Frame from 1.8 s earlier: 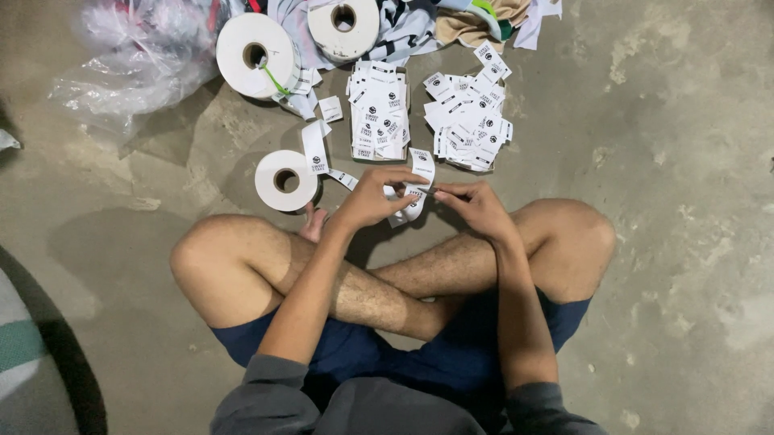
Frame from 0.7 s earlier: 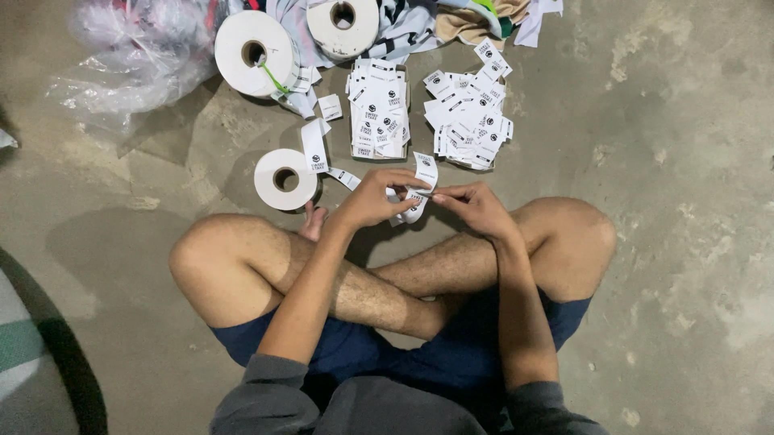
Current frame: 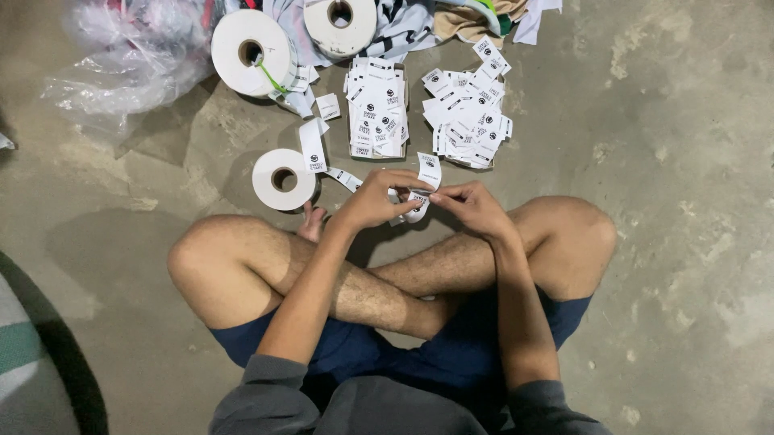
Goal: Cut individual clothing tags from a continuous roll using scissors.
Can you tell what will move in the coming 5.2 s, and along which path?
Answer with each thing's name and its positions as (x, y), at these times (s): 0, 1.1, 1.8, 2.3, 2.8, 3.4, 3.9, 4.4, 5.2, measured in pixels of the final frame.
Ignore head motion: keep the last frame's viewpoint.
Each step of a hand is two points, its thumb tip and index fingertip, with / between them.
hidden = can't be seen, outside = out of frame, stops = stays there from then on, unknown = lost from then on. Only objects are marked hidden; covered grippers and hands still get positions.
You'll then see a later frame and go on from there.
red thread snips: (432, 193) (487, 152) (453, 190) (493, 172) (494, 169) (479, 177) (462, 185) (460, 183) (469, 175)
white strip of printed tags: (418, 198) (422, 215) (424, 188) (432, 181) (432, 182) (439, 193) (439, 175) (434, 178) (429, 190)
single white clothing tag: (429, 169) (453, 168) hidden hidden hidden hidden hidden hidden hidden
left hand: (422, 205)/(433, 187) (426, 219)/(439, 193) (428, 185)/(421, 158) (421, 203)/(423, 194) (414, 197)/(420, 193) (448, 223)/(451, 217) (435, 208)/(443, 183) (430, 202)/(443, 185) (429, 202)/(441, 191)
right hand: (429, 198)/(421, 194) (458, 157)/(466, 166) (427, 202)/(431, 196) (465, 172)/(471, 180) (475, 165)/(472, 173) (453, 176)/(448, 178) (428, 182)/(435, 186) (440, 184)/(444, 195) (459, 172)/(447, 181)

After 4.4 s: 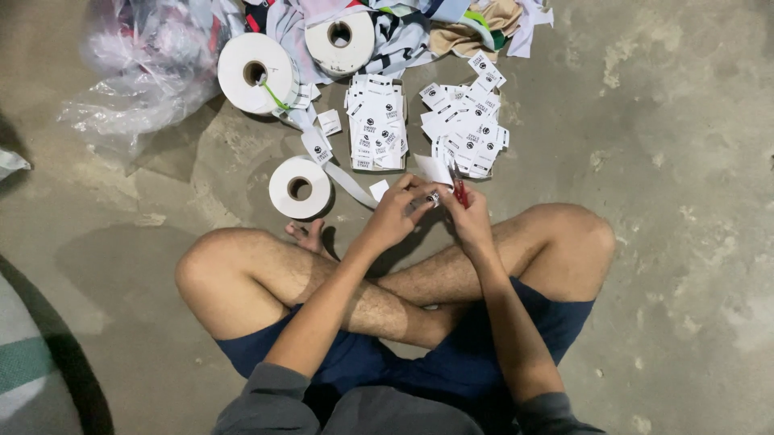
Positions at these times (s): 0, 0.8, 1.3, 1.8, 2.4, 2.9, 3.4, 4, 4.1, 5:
red thread snips: (458, 185) (467, 178) (439, 192) (436, 197) (434, 199) (434, 200) (433, 200) (468, 175) (471, 177) (476, 154)
white strip of printed tags: (433, 181) (429, 192) (415, 185) (419, 192) (421, 194) (422, 196) (423, 198) (421, 195) (425, 212) (420, 204)
left hand: (430, 204)/(441, 187) (428, 204)/(440, 193) (422, 197)/(426, 171) (429, 206)/(436, 180) (426, 211)/(433, 184) (428, 214)/(437, 186) (430, 215)/(438, 188) (427, 214)/(435, 183) (432, 226)/(446, 199) (428, 220)/(434, 190)
right hand: (439, 186)/(444, 197) (457, 175)/(446, 184) (442, 193)/(437, 189) (440, 196)/(431, 192) (440, 198)/(432, 193) (437, 200)/(429, 195) (436, 199)/(425, 195) (455, 176)/(446, 186) (447, 179)/(451, 191) (455, 158)/(462, 171)

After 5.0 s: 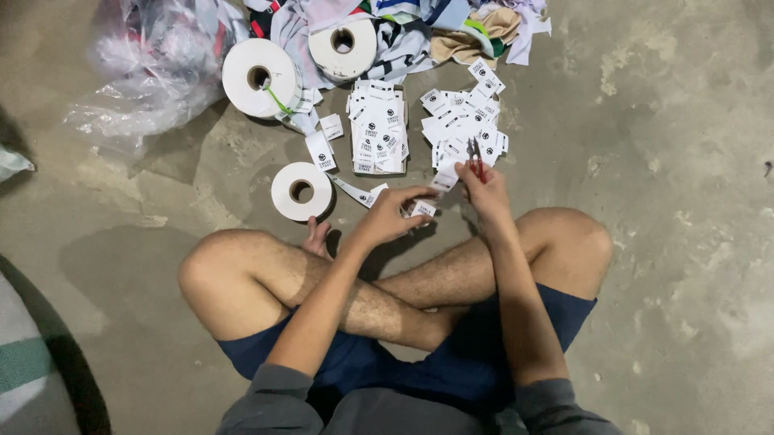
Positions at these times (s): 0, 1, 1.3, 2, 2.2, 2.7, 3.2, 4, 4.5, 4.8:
red thread snips: (476, 161) (483, 143) (447, 166) (478, 163) (483, 155) (468, 163) (473, 169) (457, 177) (447, 196) (443, 196)
small white roll of clothing tags: (301, 191) (301, 191) (301, 191) (301, 191) (311, 190) (328, 191) stops
white strip of printed tags: (421, 209) (410, 188) (412, 182) (419, 174) (425, 170) (436, 198) (420, 198) (412, 182) (417, 195) (418, 197)
single white clothing tag: (445, 178) (463, 153) hidden hidden hidden hidden hidden hidden hidden hidden
left hand: (429, 225)/(435, 196) (417, 186)/(418, 178) (418, 184)/(415, 174) (398, 185)/(407, 180) (412, 197)/(418, 193) (435, 217)/(437, 206) (414, 192)/(422, 208) (415, 186)/(420, 169) (421, 196)/(426, 178) (423, 200)/(428, 181)
right hand: (456, 165)/(462, 177) (479, 144)/(481, 143) (423, 172)/(422, 177) (457, 164)/(456, 173) (472, 159)/(460, 165) (459, 160)/(452, 180) (449, 163)/(439, 182) (421, 184)/(448, 198) (447, 199)/(442, 195) (443, 200)/(440, 197)

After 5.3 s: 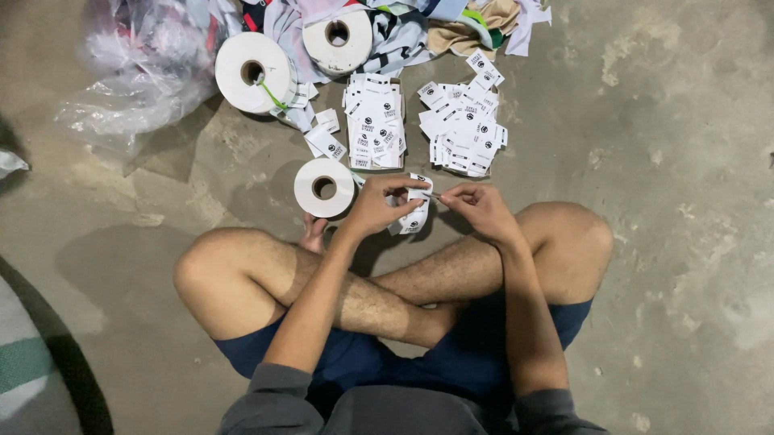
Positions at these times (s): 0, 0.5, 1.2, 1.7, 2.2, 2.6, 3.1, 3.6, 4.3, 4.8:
red thread snips: (435, 196) (432, 200) (429, 202) (429, 203) (429, 203) (430, 203) (429, 204) (430, 203) (447, 192) (494, 126)
white strip of printed tags: (416, 198) (416, 201) (416, 204) (416, 205) (417, 205) (418, 205) (418, 206) (419, 206) (413, 168) (397, 180)
single white clothing tag: hidden hidden hidden hidden hidden hidden hidden hidden (423, 191) (468, 126)
left hand: (422, 205)/(429, 185) (422, 209)/(429, 189) (423, 213)/(431, 192) (425, 212)/(432, 192) (425, 212)/(432, 191) (425, 213)/(431, 192) (425, 213)/(432, 190) (426, 215)/(434, 190) (422, 191)/(421, 162) (398, 189)/(401, 168)
right hand: (440, 194)/(438, 196) (438, 197)/(437, 200) (436, 200)/(433, 204) (436, 203)/(434, 206) (435, 202)/(433, 206) (435, 201)/(433, 205) (435, 202)/(433, 207) (432, 202)/(432, 206) (422, 200)/(431, 208) (470, 123)/(477, 139)

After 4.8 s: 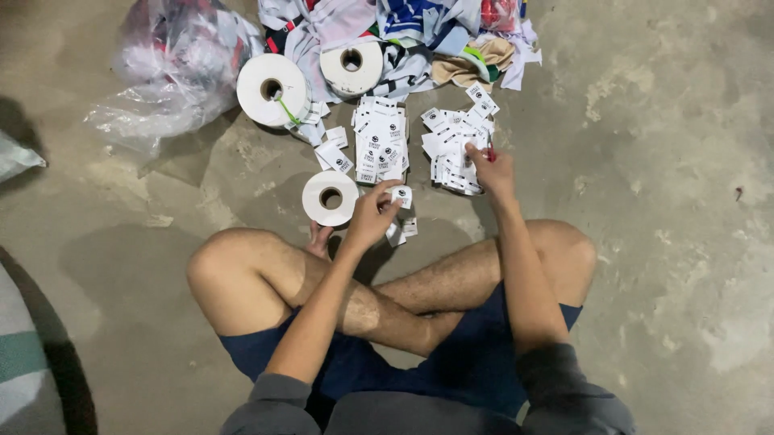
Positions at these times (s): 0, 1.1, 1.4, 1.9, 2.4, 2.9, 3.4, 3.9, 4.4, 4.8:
red thread snips: (491, 152) (435, 212) (435, 204) (425, 210) (421, 217) (412, 214) (408, 214) stops
white strip of printed tags: (400, 197) (399, 206) (385, 195) (395, 216) stops
left hand: (401, 206)/(405, 185) (407, 204)/(403, 184) (381, 185)/(387, 194) (403, 219)/(398, 202) (405, 225)/(402, 204) stops
right hand: (469, 149)/(475, 163) (414, 212)/(428, 230) (439, 201)/(434, 216) (428, 208)/(421, 211) (424, 215)/(424, 234) (419, 211)/(428, 228) (416, 213)/(425, 231) (411, 219)/(414, 234) (411, 219)/(408, 234) (404, 215)/(419, 230)

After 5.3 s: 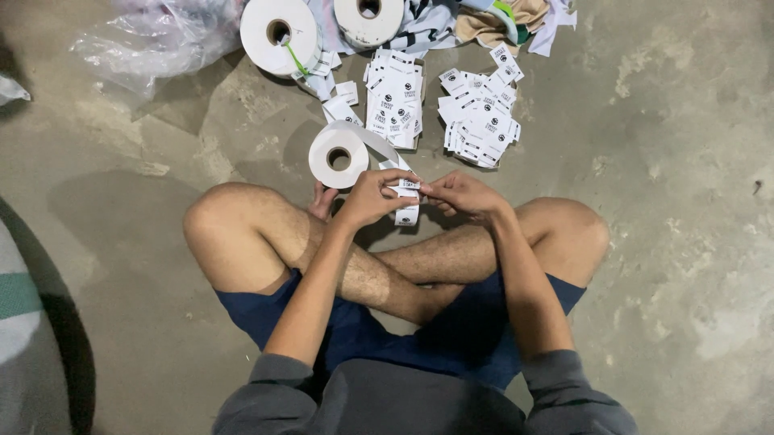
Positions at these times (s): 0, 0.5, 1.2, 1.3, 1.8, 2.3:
red thread snips: (421, 187) (420, 191) (454, 180) (451, 176) (434, 174) (434, 174)
white strip of printed tags: (408, 192) (407, 194) (386, 172) (378, 169) (381, 168) (370, 171)
single white clothing tag: hidden hidden (393, 195) (393, 188) (429, 188) (474, 139)
left hand: (420, 204)/(420, 179) (418, 205)/(418, 179) (405, 185)/(389, 149) (394, 182)/(380, 157) (399, 170)/(392, 168) (390, 190)/(375, 210)
right hand: (416, 187)/(434, 203) (417, 193)/(424, 211) (445, 183)/(444, 182) (440, 182)/(444, 171) (428, 191)/(429, 186) (485, 136)/(485, 138)

